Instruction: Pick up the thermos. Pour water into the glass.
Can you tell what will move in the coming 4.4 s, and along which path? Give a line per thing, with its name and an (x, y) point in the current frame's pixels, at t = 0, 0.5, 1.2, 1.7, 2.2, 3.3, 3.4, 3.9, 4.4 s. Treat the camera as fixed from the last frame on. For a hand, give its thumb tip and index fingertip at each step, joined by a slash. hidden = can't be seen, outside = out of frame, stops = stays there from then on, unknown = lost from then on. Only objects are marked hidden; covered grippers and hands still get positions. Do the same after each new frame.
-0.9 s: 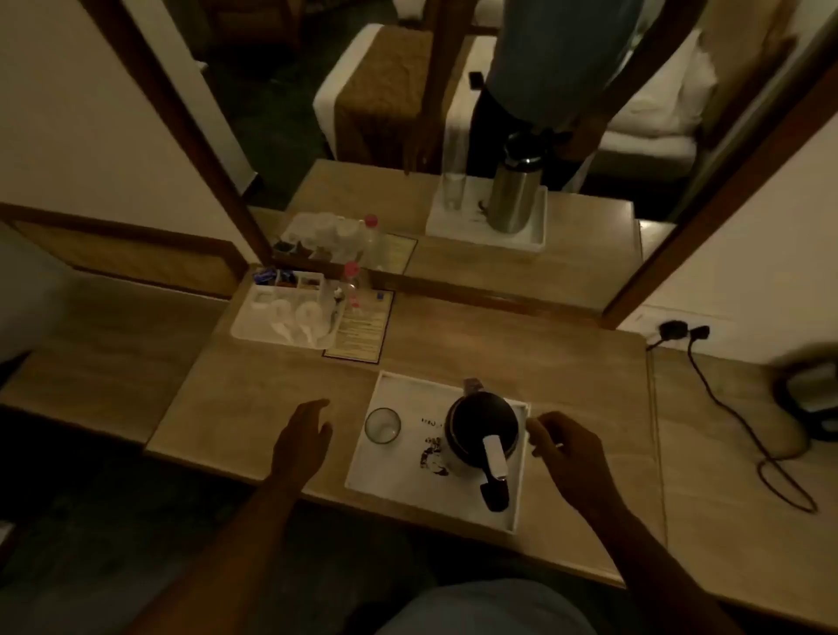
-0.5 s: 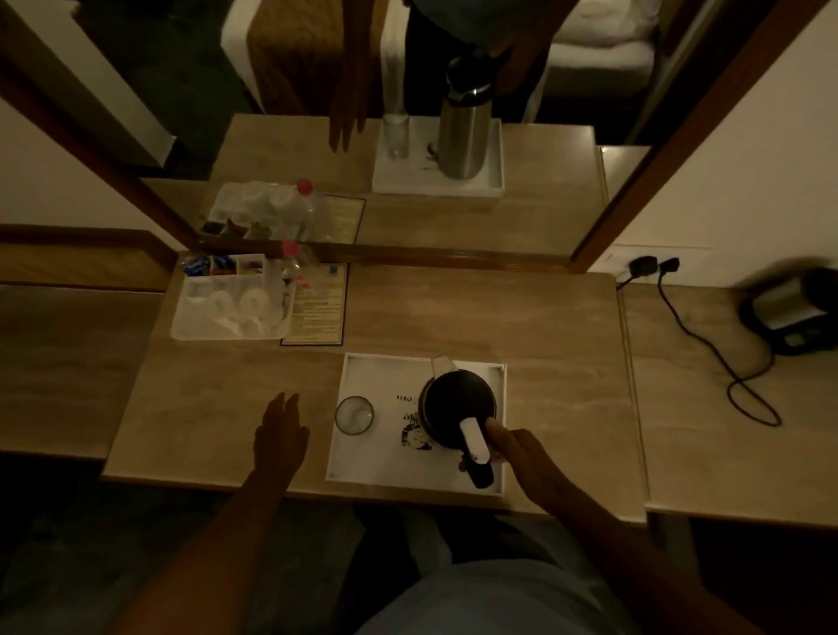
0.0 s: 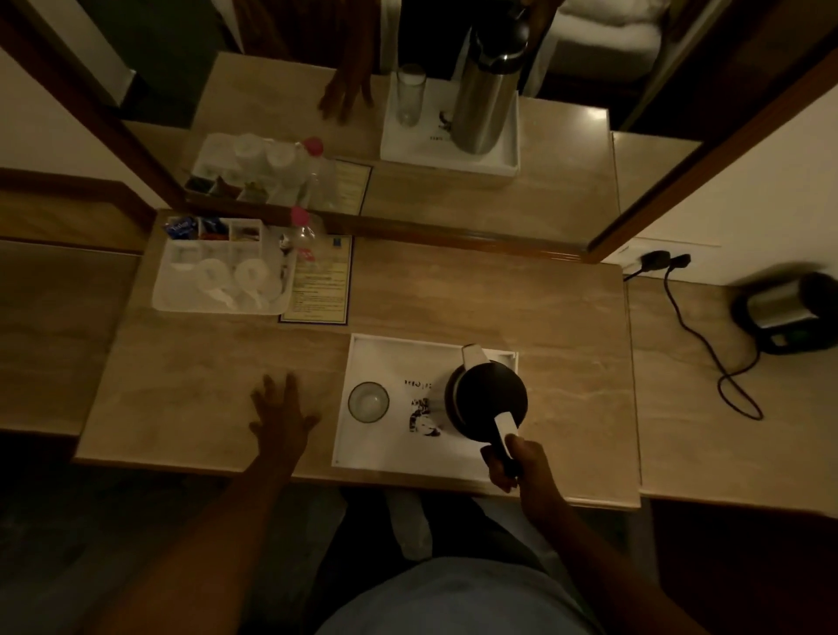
steel thermos with black lid: (486, 402) (469, 398) (425, 429) stops
right hand: (498, 431)/(492, 471) (496, 431)/(504, 467) (460, 422)/(491, 464) (441, 414)/(464, 446) (432, 410)/(454, 442) (430, 404)/(448, 440) stops

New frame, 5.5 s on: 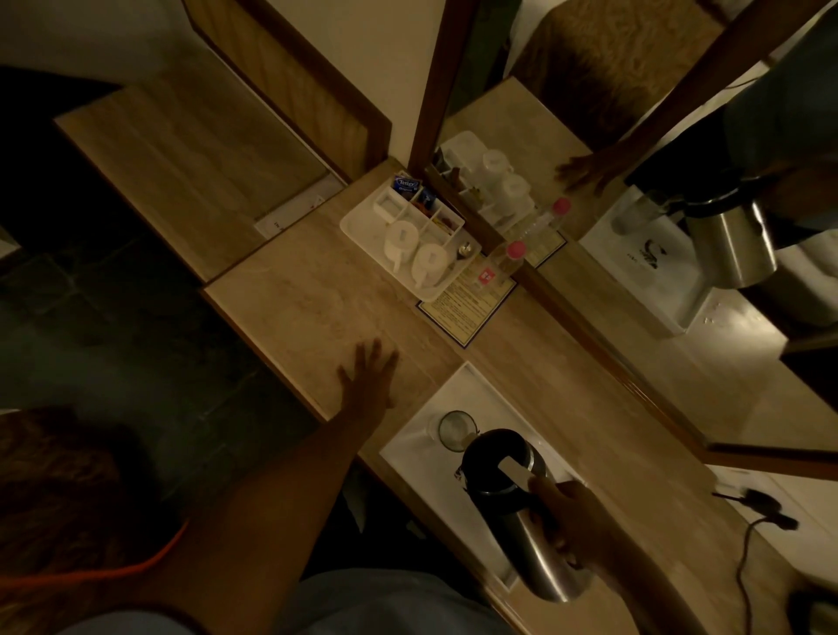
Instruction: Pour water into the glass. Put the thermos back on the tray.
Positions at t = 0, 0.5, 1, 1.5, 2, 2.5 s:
steel thermos with black lid: (521, 511) (519, 508) (511, 494) (535, 486) (548, 489) (570, 467)
right hand: (534, 481)/(535, 527) (529, 471)/(530, 517) (543, 478)/(534, 532) (538, 560)/(544, 572) (530, 550)/(532, 547) (604, 533)/(572, 540)

